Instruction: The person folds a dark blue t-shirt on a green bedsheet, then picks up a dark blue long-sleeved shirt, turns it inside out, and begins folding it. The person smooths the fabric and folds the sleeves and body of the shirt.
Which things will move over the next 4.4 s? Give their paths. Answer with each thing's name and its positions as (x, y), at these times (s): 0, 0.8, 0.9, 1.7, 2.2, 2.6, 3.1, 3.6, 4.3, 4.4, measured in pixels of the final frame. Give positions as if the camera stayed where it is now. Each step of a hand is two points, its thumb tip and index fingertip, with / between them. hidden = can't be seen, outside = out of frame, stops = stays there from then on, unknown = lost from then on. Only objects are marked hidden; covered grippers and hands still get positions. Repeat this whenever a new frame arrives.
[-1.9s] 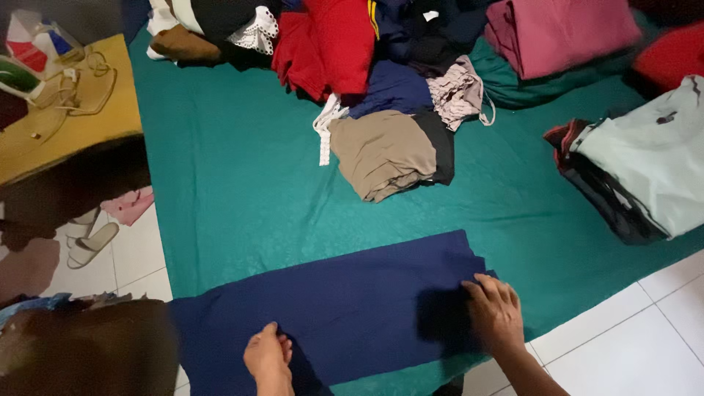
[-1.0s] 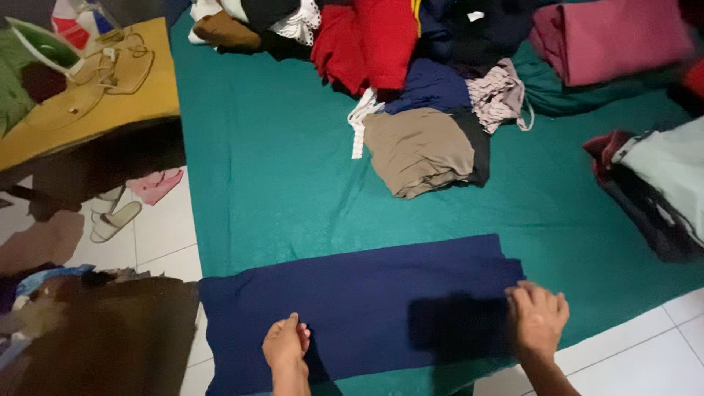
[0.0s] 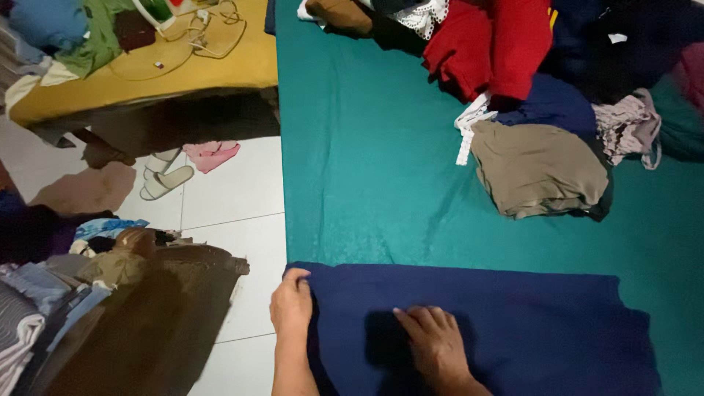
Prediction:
dark blue t-shirt: (468, 333) (447, 330) (452, 328) (462, 317) (472, 311) (436, 314) (416, 318) (390, 330) (393, 327) (386, 323)
left hand: (302, 281)/(303, 273) (271, 272)/(269, 265) (280, 272)/(269, 260) (443, 289)/(438, 274) (511, 311)/(490, 278) (534, 321)/(510, 283) (447, 295)/(470, 283) (423, 328)/(412, 311) (397, 326)/(379, 306) (416, 322)/(402, 302)
right hand: (413, 336)/(397, 311) (374, 348)/(375, 304) (374, 346)/(377, 303) (615, 310)/(622, 303) (577, 317)/(587, 297) (586, 335)/(592, 335) (512, 313)/(504, 296) (473, 334)/(465, 319) (505, 320)/(521, 307) (501, 317)/(507, 314)

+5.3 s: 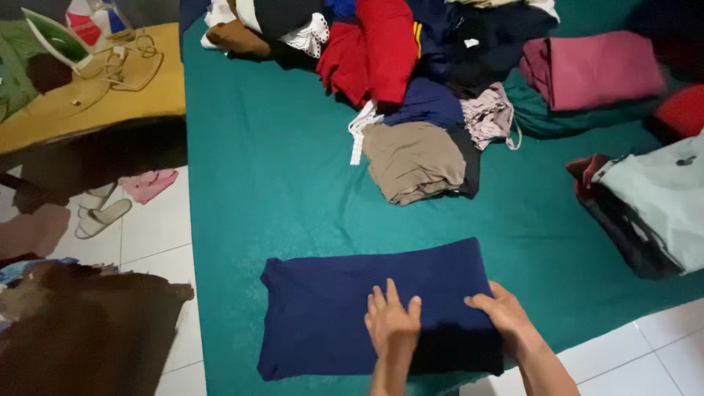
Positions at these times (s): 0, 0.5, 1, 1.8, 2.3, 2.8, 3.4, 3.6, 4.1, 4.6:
dark blue t-shirt: (376, 311) (324, 308) (305, 309) (325, 291) (321, 291) (321, 290) (319, 295) (318, 286) (313, 286) (320, 289)
left hand: (416, 298)/(385, 281) (261, 303)/(287, 304) (281, 314)/(265, 311) (285, 319)/(273, 320) (277, 307)/(273, 311) (287, 285)/(278, 287) (271, 263)/(260, 266) (259, 255)/(255, 259) (315, 280)/(295, 251) (277, 302)/(259, 292)
right hand: (470, 298)/(467, 288) (334, 289)/(346, 290) (344, 301)/(354, 285) (378, 302)/(391, 283) (363, 260)/(368, 242) (289, 248)/(293, 243) (365, 248)/(364, 234) (358, 231)/(362, 225) (332, 276)/(339, 243) (372, 274)/(386, 260)

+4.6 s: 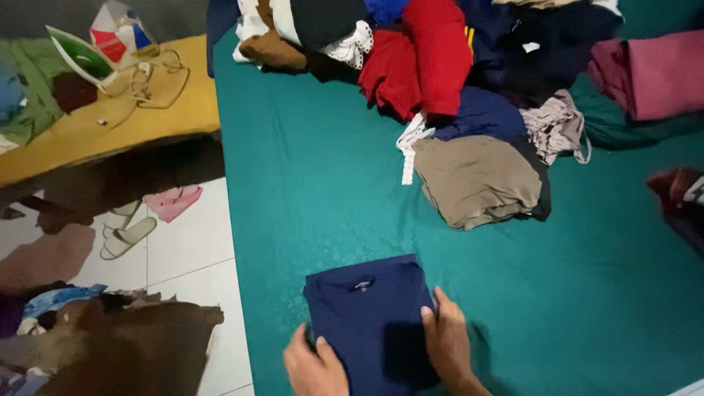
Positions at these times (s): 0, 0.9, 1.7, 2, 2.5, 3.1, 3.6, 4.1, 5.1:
dark blue t-shirt: (372, 327) (477, 318) (621, 281) (639, 270) (659, 284) stops
left hand: (322, 340)/(301, 328) (443, 309)/(451, 306) (585, 281)/(560, 268) (595, 275)/(537, 268) (575, 285)/(550, 273) (443, 314)/(437, 301) (367, 312)/(366, 301) (426, 274)/(419, 266) (475, 241)/(457, 204)
right hand: (426, 307)/(438, 290) (539, 314)/(524, 310) (692, 278)/(682, 264) outside (680, 257)/(666, 237) (653, 282)/(625, 261) (543, 330)/(520, 308) (502, 266)/(486, 255) (465, 151)/(466, 143)

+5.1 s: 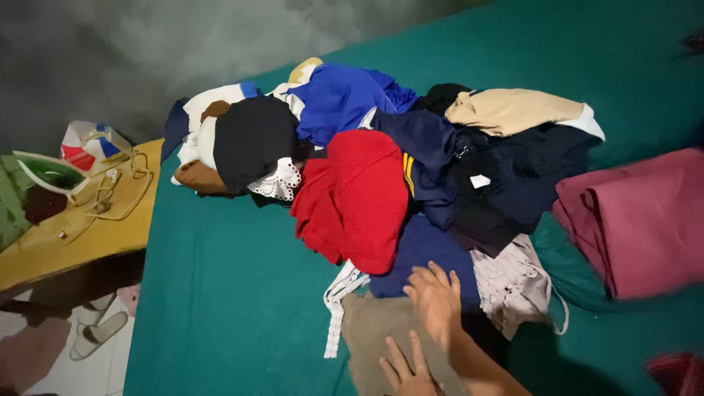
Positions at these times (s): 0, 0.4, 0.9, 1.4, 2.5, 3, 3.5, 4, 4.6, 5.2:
dark blue long-sleeved shirt: (424, 262) (399, 292) outside outside outside outside outside outside outside outside
left hand: (437, 378)/(413, 332) (351, 345)/(358, 341) outside outside outside outside outside outside outside outside
right hand: (406, 286)/(409, 272) (409, 353)/(410, 335) outside outside outside outside outside outside outside outside

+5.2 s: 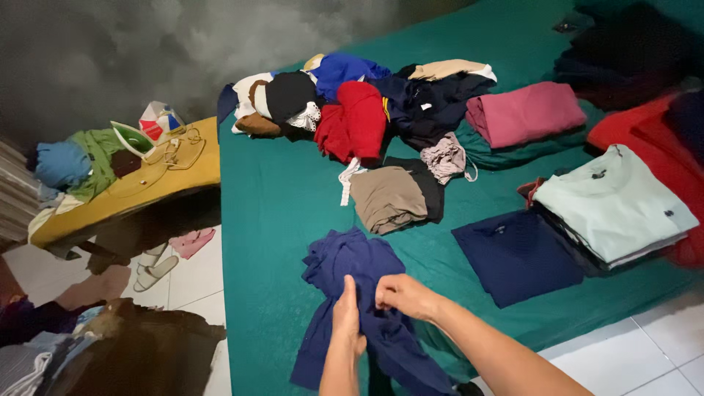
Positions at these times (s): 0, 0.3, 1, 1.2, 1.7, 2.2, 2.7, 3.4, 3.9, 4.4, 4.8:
dark blue long-sleeved shirt: (361, 303) (358, 303) (356, 279) (359, 280) (387, 277) (373, 291) (372, 277) (379, 281) (374, 297) (367, 289) (360, 294)
left hand: (348, 278)/(361, 284) (345, 277)/(362, 288) (334, 258)/(340, 246) (340, 251)/(345, 240) (323, 267)/(321, 258) (354, 270)/(366, 262) (288, 314)/(279, 304) (332, 260)/(341, 259) (335, 276)/(328, 262) (320, 272)/(334, 265) (350, 284)/(349, 258)
right hand: (376, 298)/(378, 303) (382, 318)/(385, 308) (388, 264)/(395, 231) (394, 269)/(387, 250) (466, 220)/(457, 211) (405, 240)/(398, 232) (457, 198)/(453, 189) (423, 205)/(422, 187) (386, 228)/(372, 222) (405, 212)/(401, 190) (374, 235)/(365, 228)

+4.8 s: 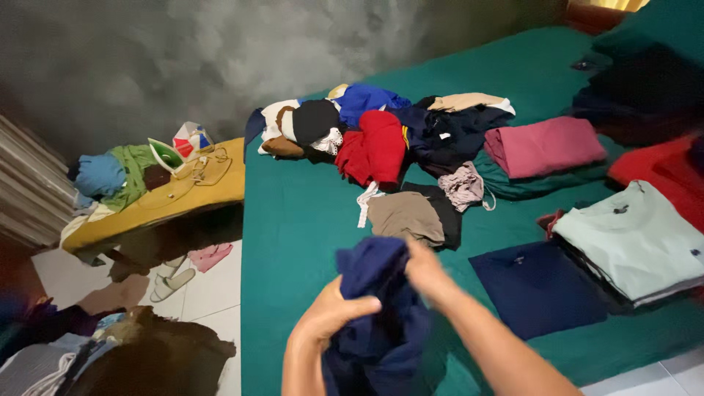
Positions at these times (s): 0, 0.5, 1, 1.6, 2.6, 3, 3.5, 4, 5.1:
dark blue long-sleeved shirt: (378, 314) (387, 305) (401, 303) (383, 323) (395, 328) (393, 334) (378, 325) (379, 335) (378, 333)
left hand: (370, 302)/(369, 277) (338, 290)/(354, 288) (382, 303)/(388, 295) (398, 281)/(390, 277) (410, 299)/(402, 296) (424, 307)/(424, 308) (342, 295)/(333, 300) (356, 274)/(360, 282) (345, 287)/(351, 287)
right hand: (394, 256)/(385, 249) (419, 231)/(418, 225) (429, 237)/(430, 227) (382, 286)/(374, 285) (398, 295)/(399, 295) (399, 305)/(401, 303) (384, 291)/(375, 287) (369, 273)/(367, 256) (401, 277)/(395, 273)

